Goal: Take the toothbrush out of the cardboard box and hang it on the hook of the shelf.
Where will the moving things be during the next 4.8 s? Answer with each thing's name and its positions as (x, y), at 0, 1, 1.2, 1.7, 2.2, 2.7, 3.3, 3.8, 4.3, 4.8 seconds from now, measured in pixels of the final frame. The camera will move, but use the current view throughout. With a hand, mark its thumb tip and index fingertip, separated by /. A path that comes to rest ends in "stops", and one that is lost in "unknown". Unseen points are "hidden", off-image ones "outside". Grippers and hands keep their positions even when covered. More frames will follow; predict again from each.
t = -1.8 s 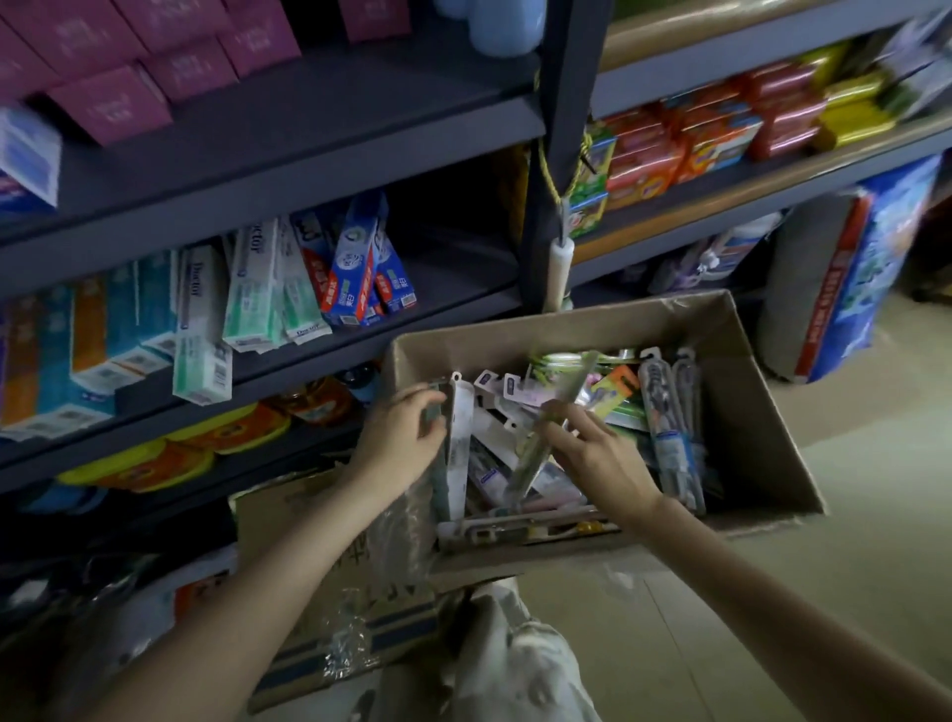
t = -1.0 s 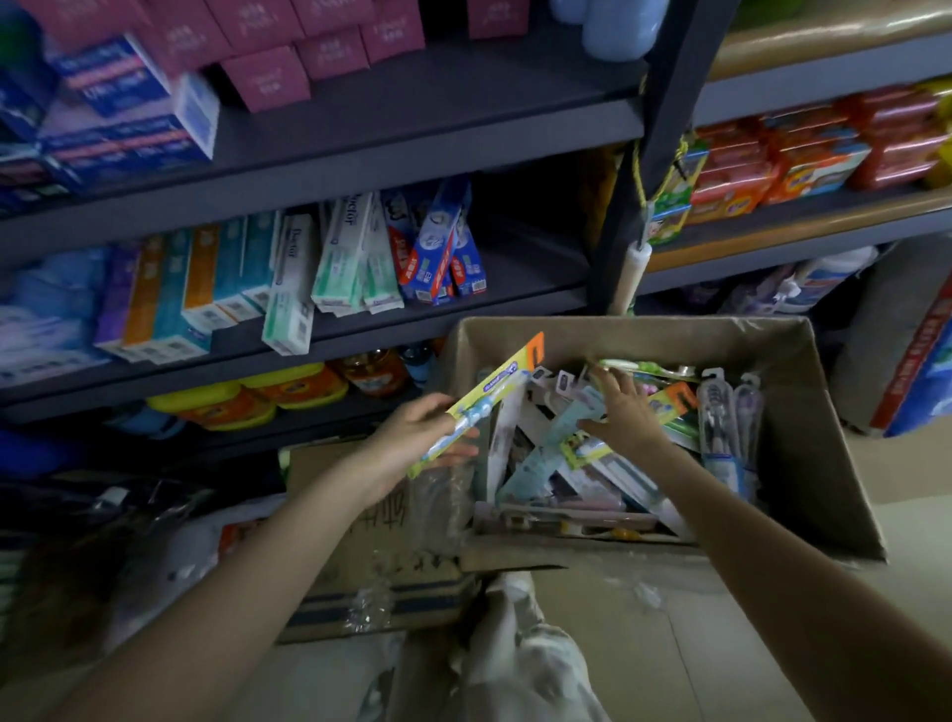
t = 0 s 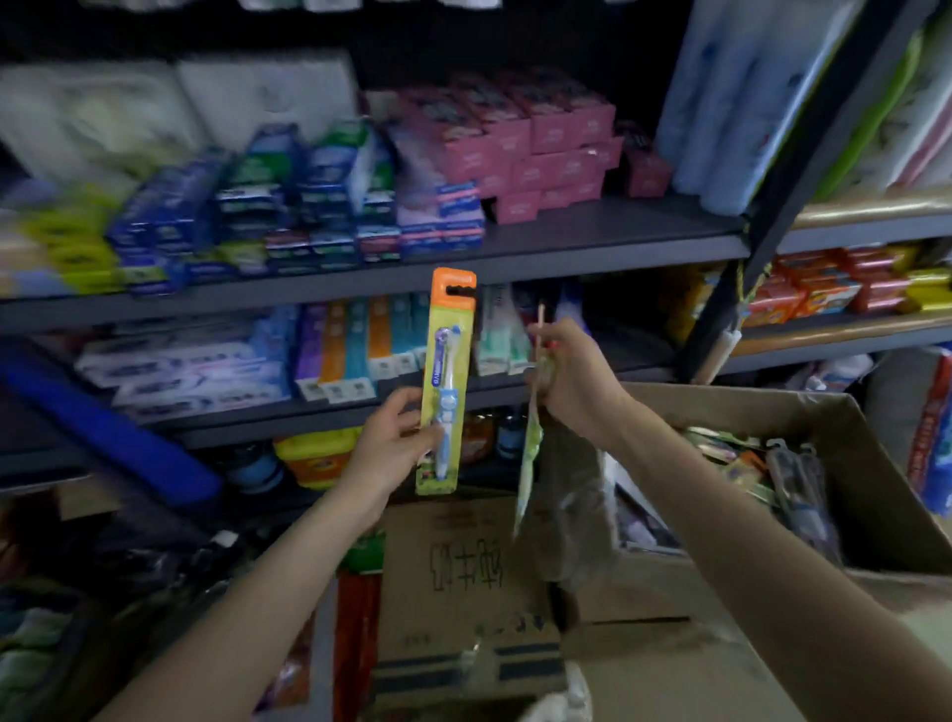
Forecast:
yellow pack with blue kids' toothbrush: (445, 381) outside outside outside outside outside outside outside outside outside
yellow pack with green kids' toothbrush: (531, 432) (181, 143) outside outside outside outside outside stops
left hand: (444, 426)/(445, 401) (46, 203)/(22, 159) outside outside outside outside outside outside (107, 203)/(102, 146) (554, 398)/(565, 372)
right hand: (533, 335)/(535, 339) (155, 99)/(133, 85) outside outside outside outside outside outside (261, 59)/(260, 46) (697, 440)/(684, 465)

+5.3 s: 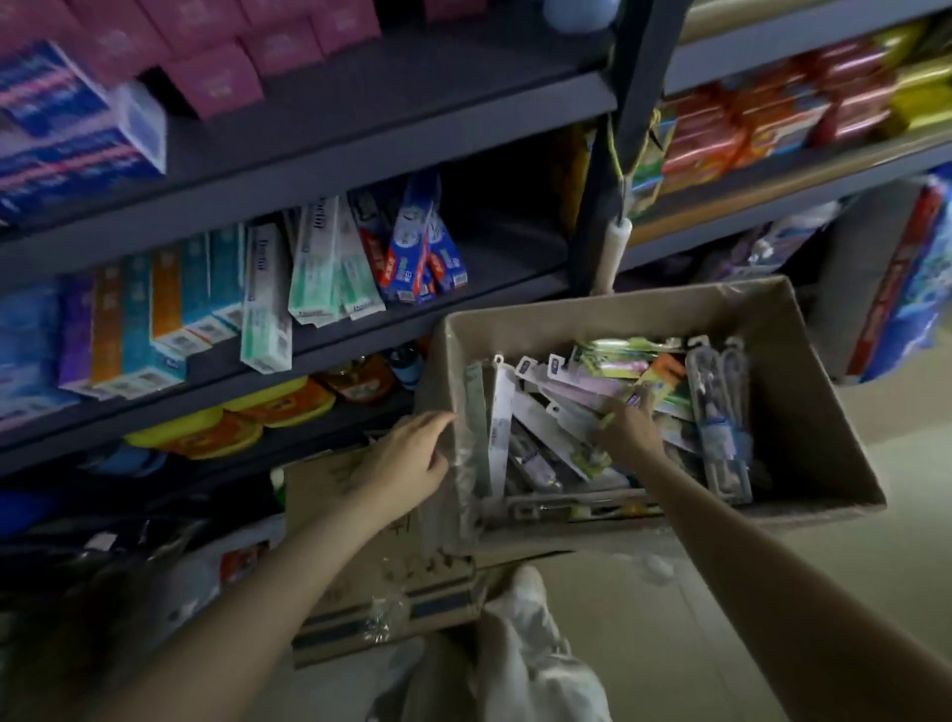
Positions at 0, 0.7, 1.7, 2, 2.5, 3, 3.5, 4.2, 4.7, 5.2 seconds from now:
yellow pack with blue kids' toothbrush: (637, 402) (520, 378) (345, 463) outside hidden hidden hidden hidden hidden hidden
yellow pack with green kids' toothbrush: (625, 354) (614, 353) (555, 373) (123, 449) hidden hidden hidden hidden hidden hidden
left hand: (445, 444)/(461, 401) (523, 375)/(518, 357) (359, 454)/(356, 436) outside unknown
right hand: (595, 434)/(601, 414) (612, 360)/(622, 344) (496, 469)/(520, 420) (114, 622)/(192, 444) unknown

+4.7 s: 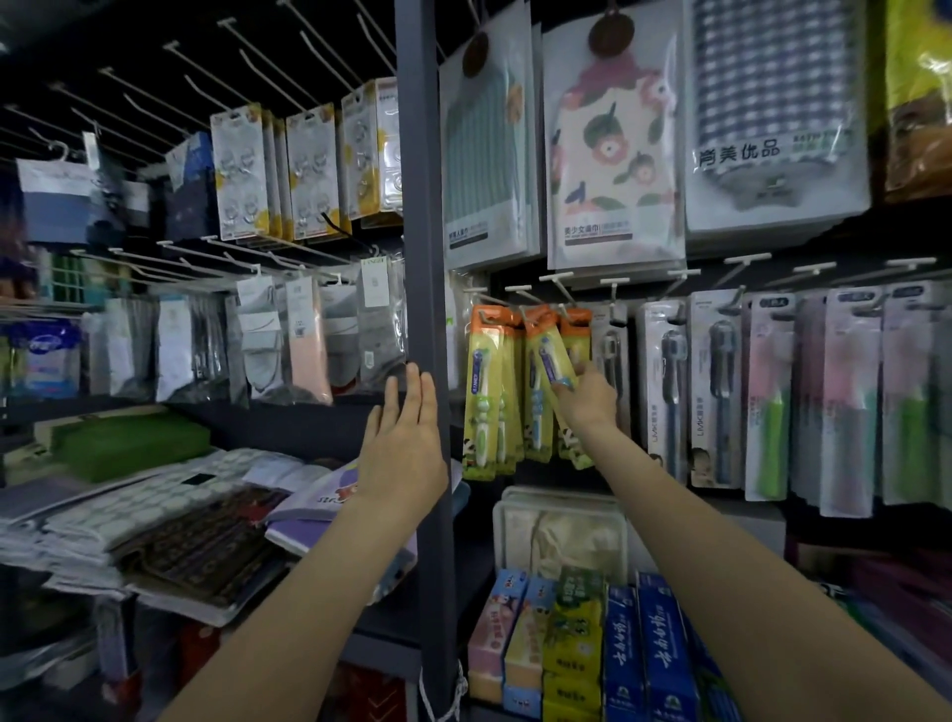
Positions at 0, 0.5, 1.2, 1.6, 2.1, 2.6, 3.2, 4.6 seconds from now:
yellow pack with blue kids' toothbrush: (559, 384) (538, 386) stops
left hand: (434, 445)/(419, 365) (529, 527)/(505, 451) outside unknown
right hand: (557, 379)/(575, 362) (769, 564)/(793, 540) unknown

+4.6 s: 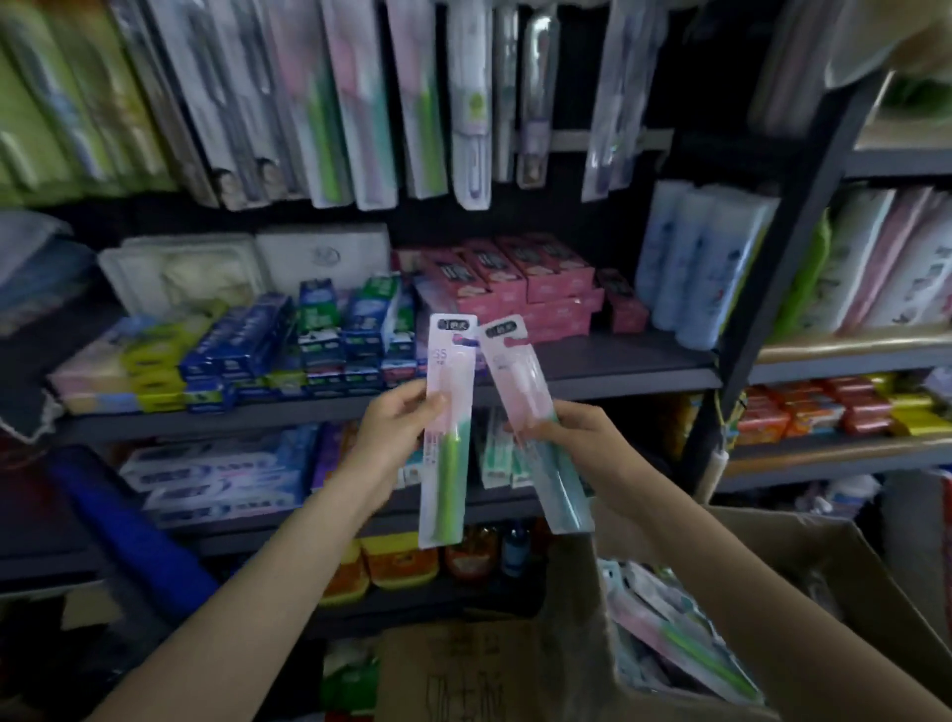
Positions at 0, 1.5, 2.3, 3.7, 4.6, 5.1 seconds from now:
pink pack with green toothbrush: (448, 429) (281, 245) (443, 113) hidden hidden hidden
pink pack with blue toothbrush: (535, 424) (392, 114) (339, 77) stops
pink pack with green toothbrush: (681, 648) hidden hidden (676, 642) (673, 557) (638, 492)
pink pack with blue toothbrush: hidden hidden hidden hidden (769, 647) (727, 497)
left hand: (441, 396)/(453, 384) (255, 184)/(229, 128) (273, 212)/(263, 180) (609, 571)/(611, 555) (672, 533)/(665, 521) (636, 465)/(630, 452)
right hand: (528, 424)/(516, 425) (369, 62)/(397, 56) (439, 114)/(456, 69) (692, 664)/(675, 611) (782, 685)/(749, 633) (709, 465)/(719, 476)

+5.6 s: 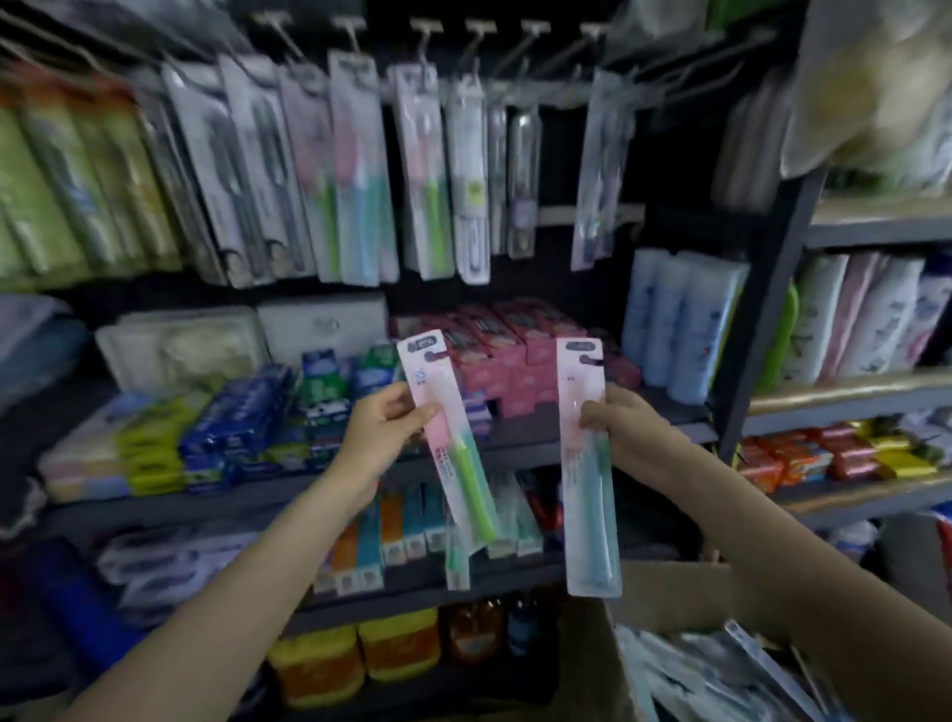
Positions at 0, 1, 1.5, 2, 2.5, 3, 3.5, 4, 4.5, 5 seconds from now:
pink pack with green toothbrush: (451, 442) (229, 306) (320, 221) (310, 198) (324, 187) stops
pink pack with blue toothbrush: (588, 467) (386, 191) (405, 196) (414, 205) (373, 185) stops
white toothbrush case with green label: hidden hidden hidden hidden hidden hidden hidden (696, 683) (718, 610) (661, 614)
left hand: (433, 407)/(437, 387) (194, 251)/(189, 229) (287, 164)/(290, 149) (286, 143)/(288, 118) (288, 223)/(290, 194) (434, 352)/(457, 340) (636, 610)/(629, 564) (616, 672)/(609, 608) (699, 619)/(664, 595) (667, 593)/(650, 577)
right hand: (581, 424)/(573, 413) (354, 144)/(373, 132) (376, 152)/(386, 139) (386, 168)/(395, 157) (365, 135)/(379, 129) (552, 304)/(563, 295) (745, 648)/(740, 641) (704, 712)/(709, 668) (770, 674)/(768, 639) outside/(731, 703)

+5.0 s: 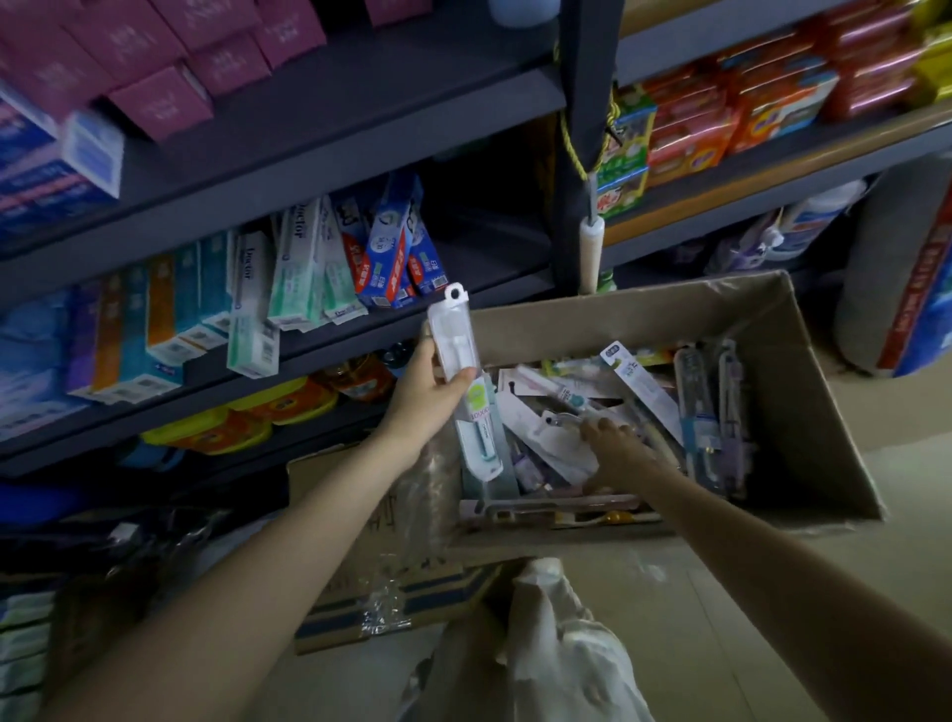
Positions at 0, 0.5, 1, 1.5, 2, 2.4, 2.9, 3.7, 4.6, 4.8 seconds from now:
white toothbrush case with green label: (467, 384) (303, 282) outside hidden outside hidden hidden hidden hidden hidden
clear toothbrush case with blue label: (602, 439) (443, 325) hidden hidden hidden hidden hidden hidden hidden hidden
left hand: (475, 361)/(464, 339) (292, 251)/(243, 172) unknown
right hand: (583, 482)/(583, 421) (482, 251)/(452, 265) unknown

